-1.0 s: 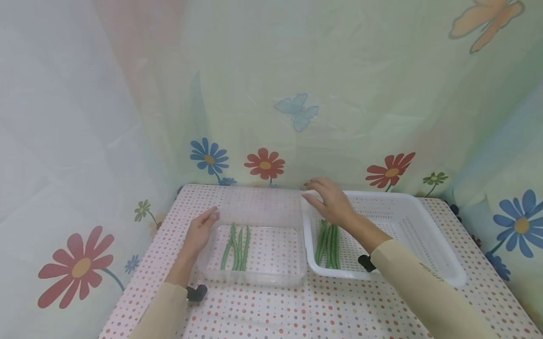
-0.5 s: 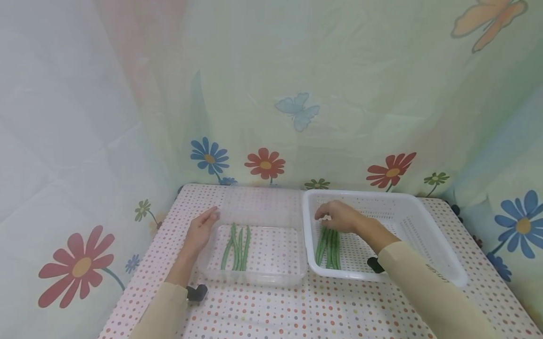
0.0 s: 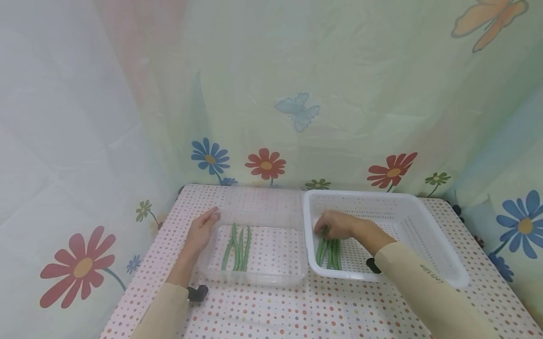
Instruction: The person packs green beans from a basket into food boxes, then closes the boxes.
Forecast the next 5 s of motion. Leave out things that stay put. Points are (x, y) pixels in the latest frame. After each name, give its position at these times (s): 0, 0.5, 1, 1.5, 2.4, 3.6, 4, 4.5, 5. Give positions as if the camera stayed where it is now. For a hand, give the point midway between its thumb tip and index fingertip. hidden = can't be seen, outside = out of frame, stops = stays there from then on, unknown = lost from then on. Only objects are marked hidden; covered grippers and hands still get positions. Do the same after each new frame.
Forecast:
green bean: (322, 246) (323, 245) (322, 239) (320, 209) (301, 190) (250, 208) (244, 210) (239, 217) (235, 218)
right hand: (334, 237) (335, 242) (333, 236) (333, 213) (310, 189) (256, 207) (248, 208) (246, 218) (243, 221)

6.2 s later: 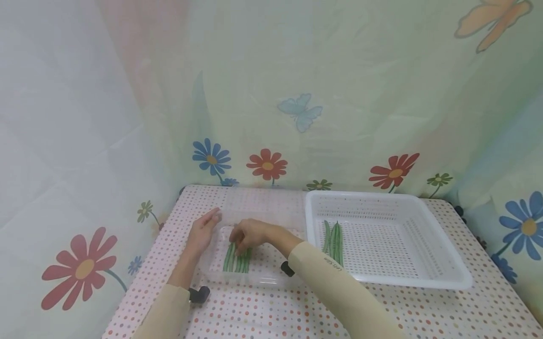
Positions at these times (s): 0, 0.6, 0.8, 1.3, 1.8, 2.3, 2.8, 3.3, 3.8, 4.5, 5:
right hand: (244, 248) (242, 236) (240, 227) (249, 223) (265, 218) (285, 209) (303, 203) (322, 197) (334, 223) (336, 247) (338, 246)

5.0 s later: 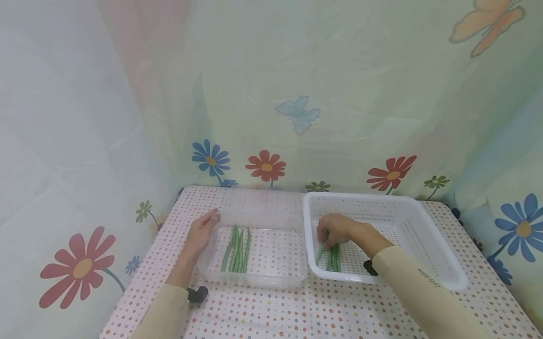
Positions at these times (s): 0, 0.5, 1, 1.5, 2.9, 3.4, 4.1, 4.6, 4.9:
green bean: (324, 244) (325, 239) (325, 217) (300, 199) (251, 231) (247, 241) stops
right hand: (335, 247) (337, 239) (333, 220) (308, 198) (259, 220) (254, 247) (254, 242) (273, 220) (288, 211)

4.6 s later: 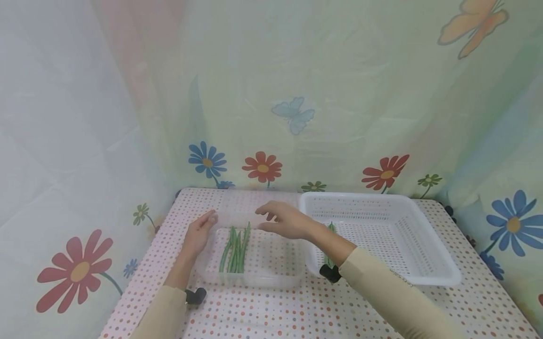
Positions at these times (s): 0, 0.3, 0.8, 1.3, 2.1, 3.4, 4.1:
green bean: (327, 247) (327, 247) (327, 247) (327, 247) (327, 249) (318, 214) (295, 204)
right hand: (269, 220) (285, 211) (313, 203) (329, 233) (344, 246) (329, 218) (305, 202)

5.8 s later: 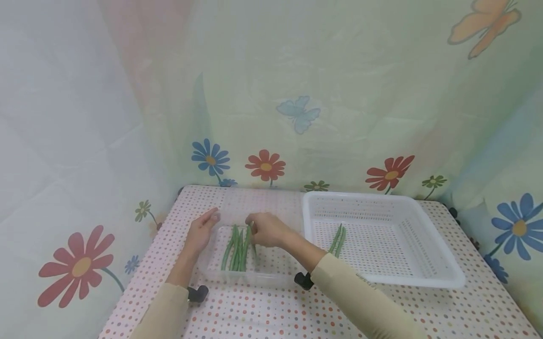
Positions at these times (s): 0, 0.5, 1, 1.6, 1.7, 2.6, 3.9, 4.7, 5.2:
green bean: (253, 240) (243, 249) stops
right hand: (260, 231) (260, 249) (252, 247) (250, 232) (256, 227) (297, 205) (342, 242) (349, 249) (344, 243)

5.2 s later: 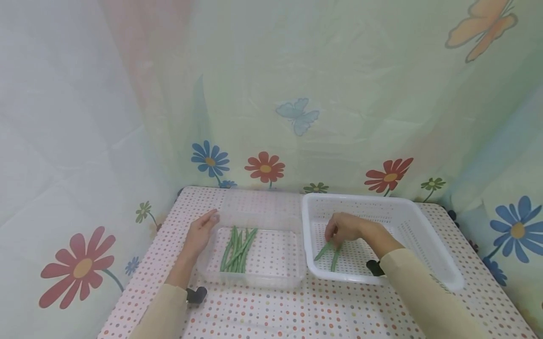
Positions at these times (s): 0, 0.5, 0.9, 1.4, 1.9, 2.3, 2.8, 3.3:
green bean: (327, 245) (327, 227) (317, 220) (296, 217) (276, 220) (263, 227) (251, 238) (246, 244)
right hand: (343, 245) (340, 230) (327, 221) (303, 214) (283, 212) (268, 212) (257, 221) (258, 231)

